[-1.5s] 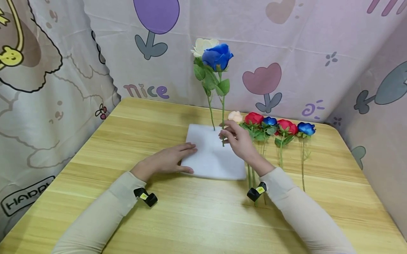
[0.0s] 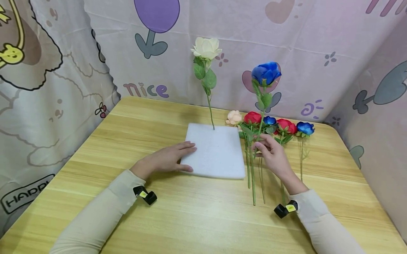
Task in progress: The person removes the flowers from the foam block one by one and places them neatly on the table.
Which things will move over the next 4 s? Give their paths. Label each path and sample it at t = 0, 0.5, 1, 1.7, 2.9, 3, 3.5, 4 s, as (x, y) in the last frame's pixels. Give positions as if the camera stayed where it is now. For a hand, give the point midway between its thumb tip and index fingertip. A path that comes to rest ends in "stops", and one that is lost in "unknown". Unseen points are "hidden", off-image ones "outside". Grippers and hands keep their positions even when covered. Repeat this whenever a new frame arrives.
blue artificial rose: (264, 101) (275, 108) (287, 113) (297, 120) (303, 133) (303, 135) (302, 138) (301, 140)
right hand: (253, 141) (263, 147) (274, 150) (284, 156) (300, 163) (301, 163) (302, 166) (301, 167)

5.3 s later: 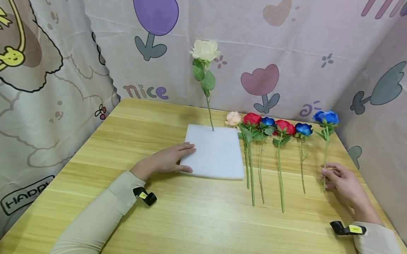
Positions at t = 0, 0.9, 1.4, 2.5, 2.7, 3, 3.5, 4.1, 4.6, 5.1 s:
blue artificial rose: (327, 140) (321, 151) stops
right hand: (321, 170) (322, 175) (322, 165) (261, 146) (255, 144) (246, 140) (237, 134) (226, 126) (212, 122) (206, 121)

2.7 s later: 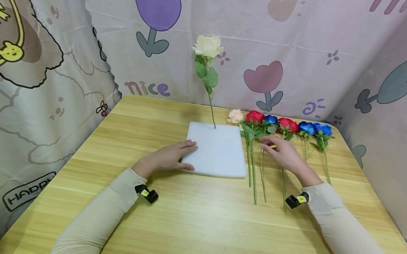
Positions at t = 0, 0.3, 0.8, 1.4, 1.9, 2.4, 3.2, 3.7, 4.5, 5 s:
white artificial rose: (209, 76) (209, 76) (209, 76) (209, 76) (209, 76) (209, 78) (213, 77) (218, 74) (223, 74) (228, 72)
right hand: (257, 143) (249, 138) (239, 132) (229, 125) (214, 120) (208, 119) (208, 119) (210, 118) (212, 117) (214, 116)

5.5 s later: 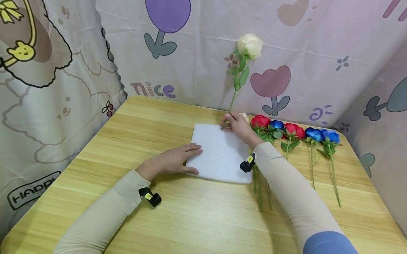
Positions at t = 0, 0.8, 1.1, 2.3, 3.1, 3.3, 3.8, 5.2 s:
white artificial rose: (241, 75) (253, 72) (261, 73) (285, 82) (301, 90) (305, 95) (326, 102) (364, 139)
right hand: (221, 118) (234, 118) (237, 118) (258, 129) (272, 138) (278, 141) (296, 148) (343, 175)

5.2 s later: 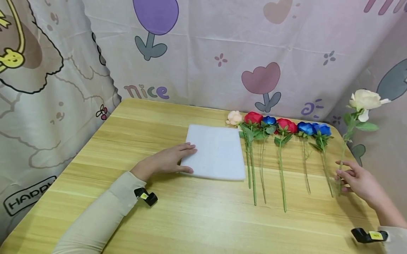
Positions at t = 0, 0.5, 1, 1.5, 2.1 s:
white artificial rose: (351, 131) (344, 142) (344, 152) (337, 157) (338, 158)
right hand: (334, 167) (340, 176) (343, 180) (344, 183) unknown

